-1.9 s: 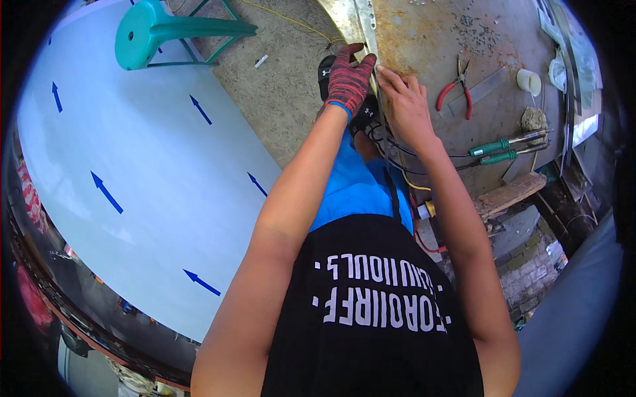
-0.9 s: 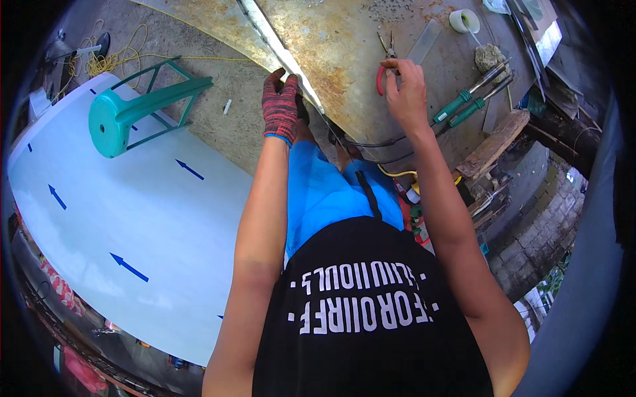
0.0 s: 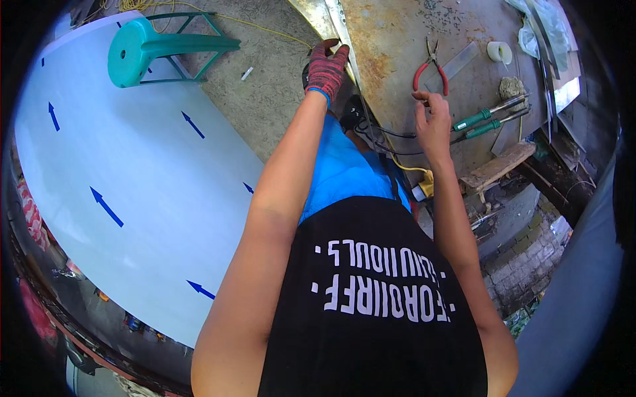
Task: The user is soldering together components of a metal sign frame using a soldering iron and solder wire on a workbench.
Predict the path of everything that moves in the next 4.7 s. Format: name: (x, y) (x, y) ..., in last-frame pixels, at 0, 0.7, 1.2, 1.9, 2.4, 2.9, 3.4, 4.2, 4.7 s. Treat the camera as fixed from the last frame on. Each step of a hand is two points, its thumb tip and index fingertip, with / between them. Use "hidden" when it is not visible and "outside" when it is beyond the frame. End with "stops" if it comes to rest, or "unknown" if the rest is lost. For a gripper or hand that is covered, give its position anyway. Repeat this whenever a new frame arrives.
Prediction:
long curved shiny metal sign piece: (341, 35) (331, 14) stops
left hand: (346, 48)/(336, 42) (344, 73)/(338, 65) unknown
right hand: (420, 103)/(418, 94) (430, 150)/(429, 141) (435, 160)/(438, 152) (432, 160)/(434, 151) (421, 149)/(422, 141) (427, 110)/(427, 101) (438, 66)/(438, 61) (430, 36)/(430, 32) (436, 32)/(436, 27)

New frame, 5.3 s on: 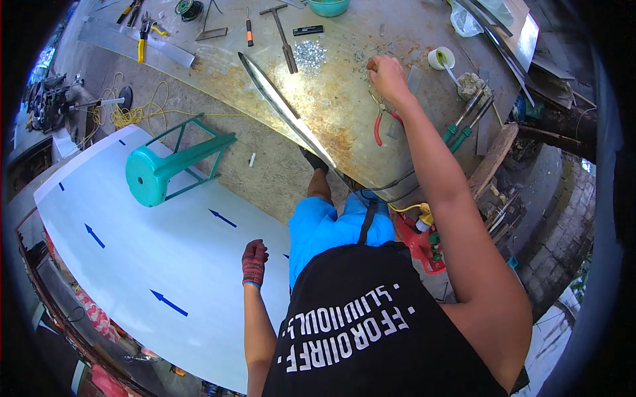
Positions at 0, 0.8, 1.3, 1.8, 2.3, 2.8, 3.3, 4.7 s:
left hand: (263, 245)/(262, 241) (264, 247)/(263, 243) (265, 248)/(265, 245) (266, 248)/(266, 245) (267, 249)/(267, 246) (270, 246)/(270, 244) stops
right hand: (371, 73)/(371, 68) (363, 68)/(364, 65) (361, 65)/(361, 64) (362, 67)/(362, 64) (361, 68)/(363, 65) (324, 122)/(325, 120) (309, 126)/(306, 123) (317, 132)/(301, 126)

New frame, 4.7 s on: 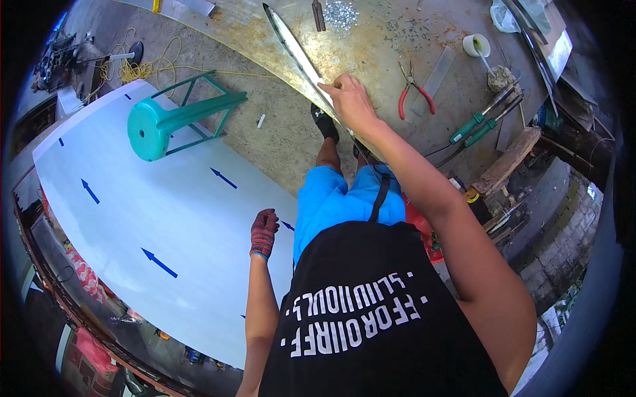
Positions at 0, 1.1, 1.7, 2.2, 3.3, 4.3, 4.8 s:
right hand: (337, 96)/(322, 87) (415, 42)/(417, 39) (413, 42)/(417, 40) (416, 39)/(419, 38) (421, 36)/(418, 30) (324, 88)/(330, 82) (431, 77)/(436, 77)

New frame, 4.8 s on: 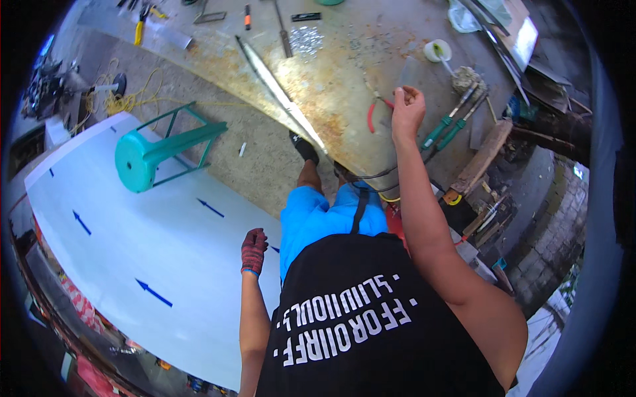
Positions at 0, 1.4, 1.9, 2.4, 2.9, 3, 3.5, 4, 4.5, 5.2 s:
thin metal flux applicator stick: (445, 64) (432, 67) (291, 98) (287, 102) (287, 102) (285, 101) (295, 107) (296, 105) (293, 106) (300, 110)
left hand: (262, 233)/(263, 230) (265, 209)/(265, 205) (265, 218)/(265, 215) (264, 228)/(264, 225) stops
right hand: (397, 88)/(402, 88) (440, 69)/(436, 63) (296, 95)/(294, 90) (291, 96)/(289, 91) (290, 97)/(288, 91) (290, 96)/(287, 91) (299, 113)/(296, 105) (303, 111)/(300, 103) (301, 109)/(298, 101) (307, 112)/(305, 106)

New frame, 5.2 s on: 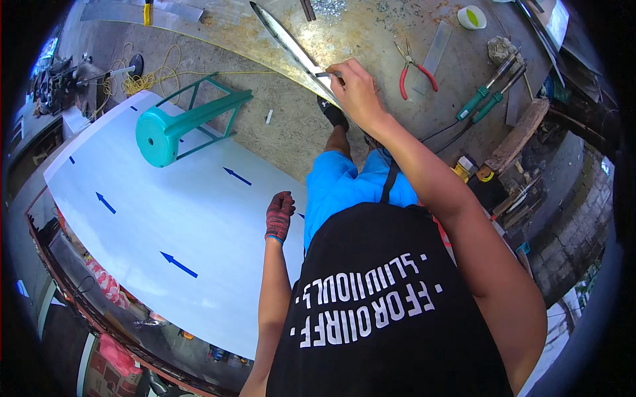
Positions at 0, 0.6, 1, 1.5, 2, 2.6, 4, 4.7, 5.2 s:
green-handled soldering iron: (498, 96) (498, 96) (498, 96) (498, 96) (493, 93) (502, 92) (352, 99) (349, 100) (348, 103)
thin metal flux applicator stick: (326, 74) (343, 66) (494, 28) (474, 25) stops
left hand: (291, 198)/(291, 193) (291, 195)/(291, 192) (291, 188)/(291, 185) (288, 180)/(288, 177) (297, 151)/(295, 145) (306, 114)/(303, 108) (322, 86)/(310, 79) (330, 82)/(318, 75) (331, 81)/(318, 74)
right hand: (334, 77)/(332, 70) (352, 69)/(351, 62) (494, 31)/(497, 27) (487, 69)/(503, 67) (478, 102)/(489, 106) (490, 117)/(488, 105) (375, 125)/(367, 99) (380, 119)/(370, 94) (379, 118)/(369, 94)

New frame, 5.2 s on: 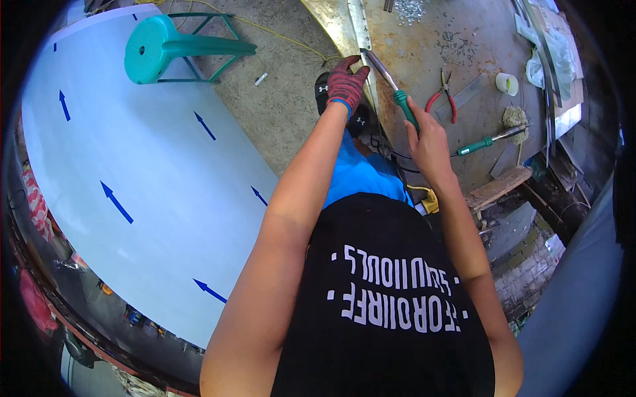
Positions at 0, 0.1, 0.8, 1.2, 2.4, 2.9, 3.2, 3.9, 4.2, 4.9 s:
left hand: (368, 69)/(357, 58) (367, 69)/(356, 57) (357, 67)/(348, 56) stops
right hand: (409, 122)/(410, 98) (410, 122)/(411, 98) (404, 124)/(404, 98) (403, 126)/(402, 101) (403, 124)/(404, 99) (405, 123)/(406, 98) (404, 127)/(405, 96) (406, 124)/(407, 100) (401, 129)/(402, 104) (400, 134)/(403, 98)

